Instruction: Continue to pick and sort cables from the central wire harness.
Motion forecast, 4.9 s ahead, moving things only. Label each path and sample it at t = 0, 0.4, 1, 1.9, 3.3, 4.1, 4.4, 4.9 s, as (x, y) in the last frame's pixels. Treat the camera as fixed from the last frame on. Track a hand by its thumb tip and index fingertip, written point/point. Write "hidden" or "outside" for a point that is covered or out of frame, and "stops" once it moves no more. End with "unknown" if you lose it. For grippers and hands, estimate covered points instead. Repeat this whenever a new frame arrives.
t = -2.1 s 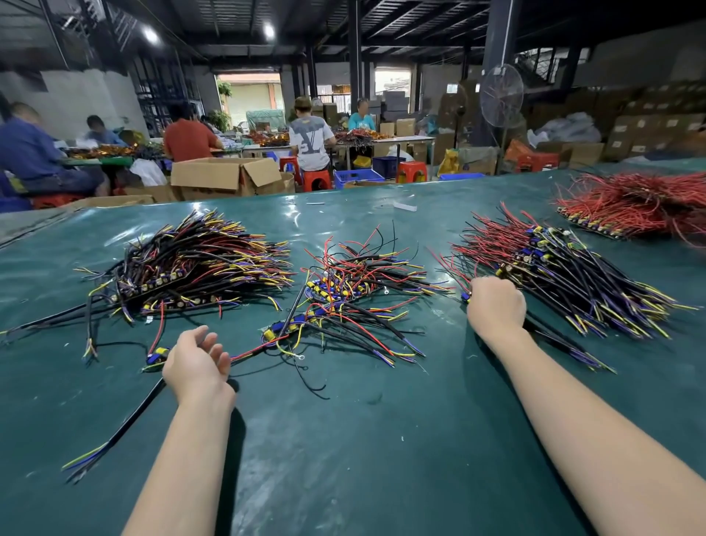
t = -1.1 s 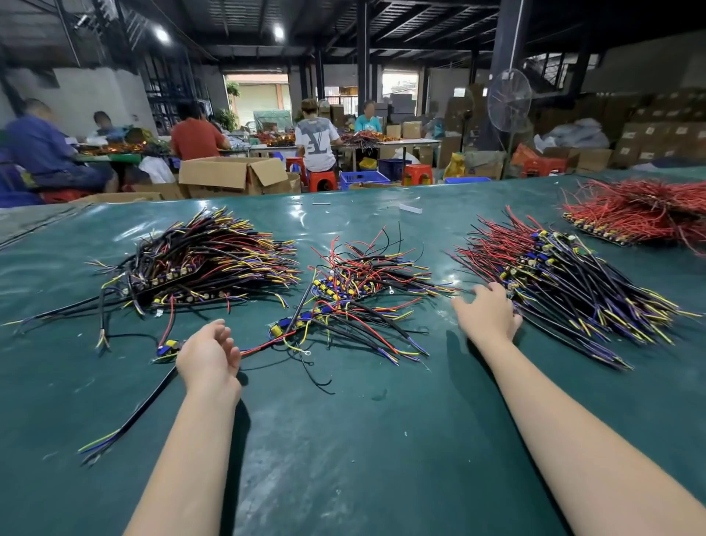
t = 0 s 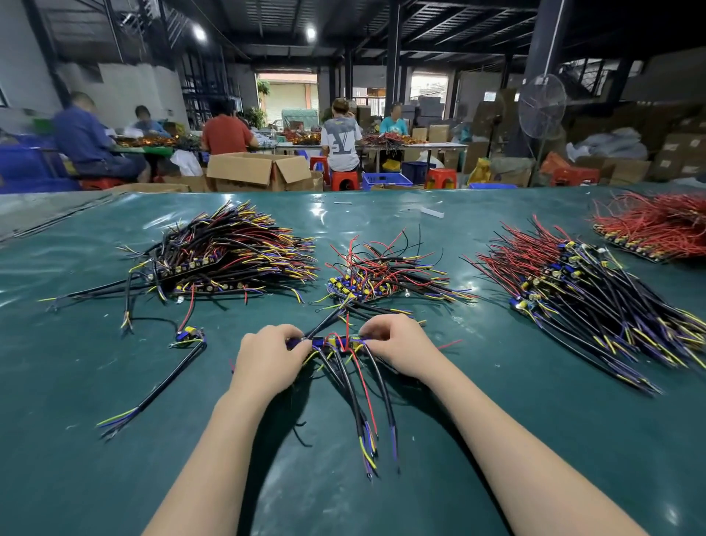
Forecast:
strip of joined cables: (333, 346) (347, 321) (329, 309) (310, 305) (269, 353) stops
black cable with blue-yellow module: hidden hidden hidden (345, 322) (357, 334) stops
left hand: (304, 334)/(303, 335) (311, 318)/(286, 297) (327, 304)/(333, 308) (320, 291)/(325, 300) (352, 313)/(344, 309) (355, 311)/(360, 325) (360, 317)/(363, 330) (365, 342)/(368, 339)
right hand: (361, 345)/(355, 340) (374, 322)/(381, 314) (352, 325)/(354, 318) (345, 322)/(347, 322) (356, 342)/(353, 305) (360, 322)/(360, 315) (357, 323)/(354, 322) (359, 328)/(356, 318)

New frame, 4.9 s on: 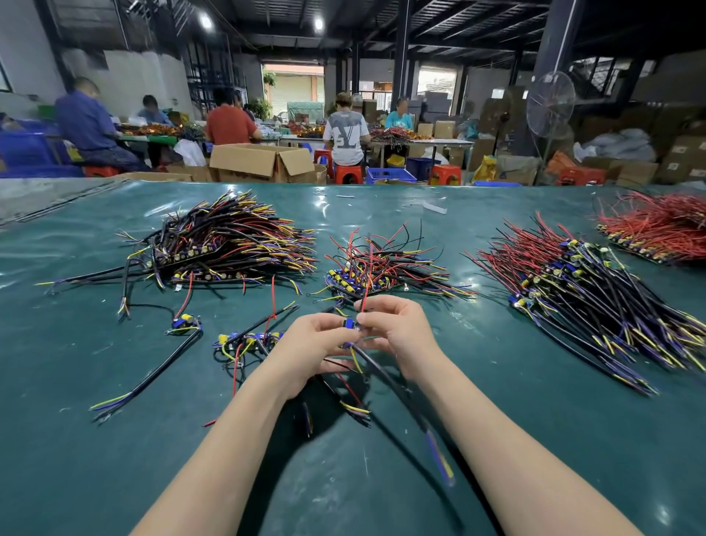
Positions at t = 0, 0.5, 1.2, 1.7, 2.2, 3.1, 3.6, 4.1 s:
black cable with blue-yellow module: (351, 332) (349, 344) (344, 343) (343, 340) (346, 345) (347, 355) (341, 353) (346, 357)
left hand: (360, 335)/(363, 332) (336, 366)/(364, 336) (356, 314)/(357, 328) (351, 326)/(347, 336) (356, 335)/(356, 340) (351, 350)/(361, 358) (346, 337)/(354, 352) (353, 343)/(359, 360)
right hand: (355, 320)/(352, 311) (357, 321)/(362, 322) (350, 310)/(349, 309) (349, 319)/(351, 308) (365, 312)/(365, 304) (404, 290)/(414, 283) (371, 300)/(371, 296) (394, 295)/(398, 290)

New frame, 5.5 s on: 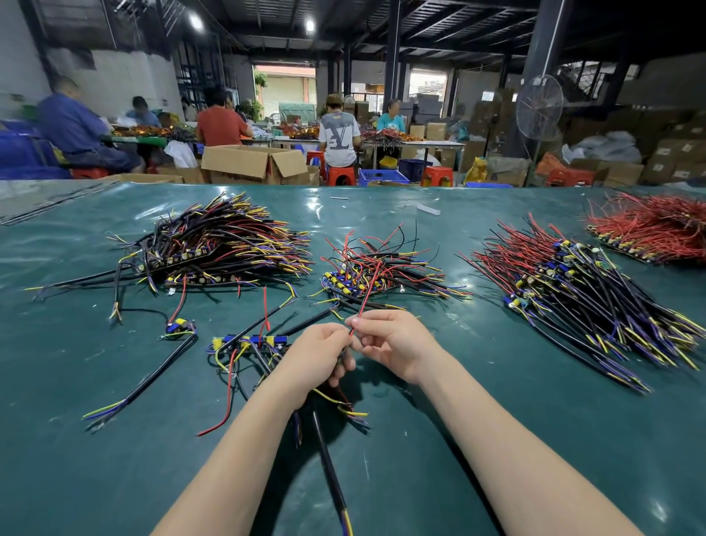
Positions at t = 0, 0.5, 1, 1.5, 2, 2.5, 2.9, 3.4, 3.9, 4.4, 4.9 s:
black cable with blue-yellow module: (343, 353) (339, 354) (345, 373) (313, 339) (326, 327) (305, 311) (315, 289) (378, 262) (325, 311) (322, 296) (316, 304)
left hand: (346, 338)/(358, 351) (351, 346)/(359, 355) (359, 363)/(364, 378) (319, 303)/(307, 303) (333, 329)/(345, 312) (305, 283)/(300, 287) (292, 256)/(299, 265) (340, 290)/(352, 286) (326, 292)/(333, 296) (304, 273)/(294, 279) (302, 277)/(292, 280)
right hand: (346, 323)/(345, 325) (348, 321)/(348, 314) (417, 295)/(423, 291) (311, 349)/(331, 363) (338, 321)/(343, 337) (318, 308)/(339, 333) (324, 294)/(325, 300) (384, 269)/(378, 274) (329, 316)/(331, 325) (328, 305)/(324, 308) (323, 313)/(321, 319)

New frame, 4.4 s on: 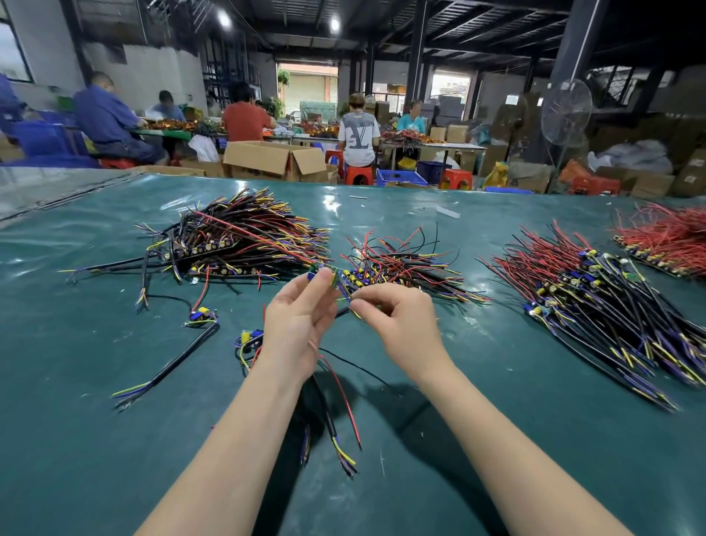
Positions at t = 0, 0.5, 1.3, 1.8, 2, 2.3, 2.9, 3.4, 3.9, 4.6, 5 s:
black cable with blue-yellow module: (344, 292) (338, 299) (342, 312) (346, 297) (345, 299) (342, 307) (353, 305) (347, 307) (336, 304) (340, 304) (302, 297)
left hand: (328, 268)/(318, 274) (326, 272)/(316, 274) (331, 282)/(335, 295) (330, 288)/(311, 275) (333, 286)/(334, 263) (326, 281)/(332, 279) (351, 301)/(337, 282) (337, 291)/(298, 269) (324, 290)/(274, 267) (325, 285)/(278, 261) (280, 281)/(245, 276)
right hand: (350, 301)/(346, 303) (344, 309)/(343, 314) (340, 327)/(347, 328) (353, 306)/(350, 314) (351, 310)/(348, 317) (348, 317)/(347, 322) (363, 306)/(362, 313) (361, 320)/(359, 327) (369, 320)/(367, 329) (374, 330)/(385, 340) (377, 331)/(381, 340)

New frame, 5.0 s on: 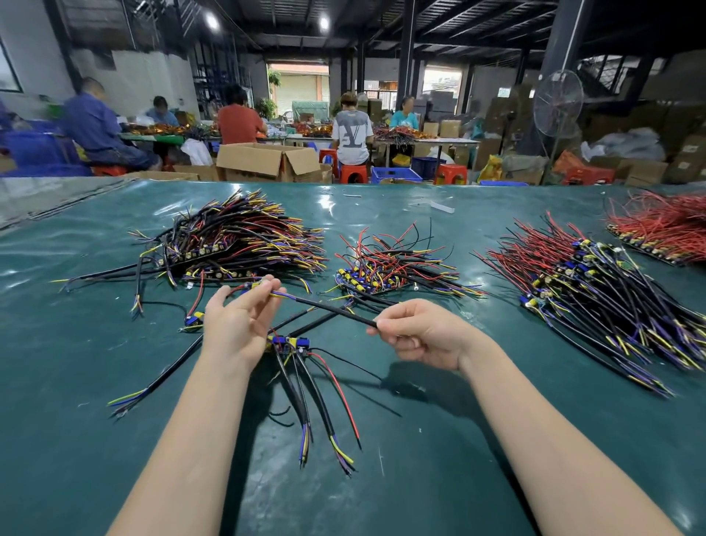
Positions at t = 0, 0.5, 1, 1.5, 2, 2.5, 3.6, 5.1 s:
black cable with blue-yellow module: (296, 298) (290, 299) (278, 291) (285, 305) (344, 353) (359, 318) (358, 331) (366, 310)
left hand: (273, 283)/(238, 279) (256, 285)/(227, 285) (250, 271)/(183, 250) (267, 284)/(233, 270) (359, 349)/(349, 325) (360, 319)/(362, 320) (346, 338)/(356, 328) (362, 313)/(366, 331)
right hand: (372, 329)/(376, 338) (366, 316)/(390, 333) (362, 339)/(375, 350) (370, 382)/(355, 392) (337, 315)/(334, 328) (369, 303)/(371, 302) (402, 294)/(412, 287) (373, 285)/(376, 298)

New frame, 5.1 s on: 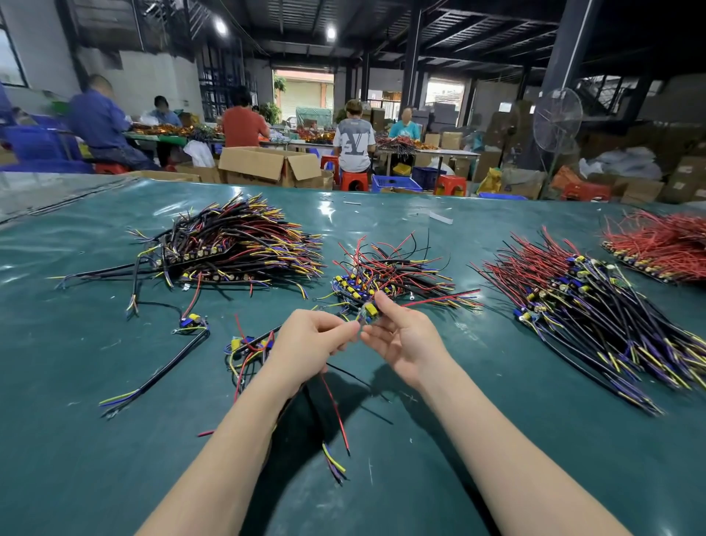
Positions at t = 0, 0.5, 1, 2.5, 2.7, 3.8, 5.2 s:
black cable with blue-yellow module: (362, 318) (355, 315) (353, 318) (374, 309) (376, 306) (422, 318) (370, 342)
left hand: (358, 321)/(361, 340) (353, 321)/(353, 328) (343, 327)/(346, 332) (365, 316)/(385, 323) (373, 322)/(390, 326) (400, 357)/(407, 370) (330, 312)/(332, 312)
right hand: (369, 294)/(372, 307) (351, 309)/(355, 309) (348, 312)/(355, 311) (367, 291)/(364, 299) (372, 286)/(369, 293) (428, 292)/(422, 302) (353, 329)/(376, 349)

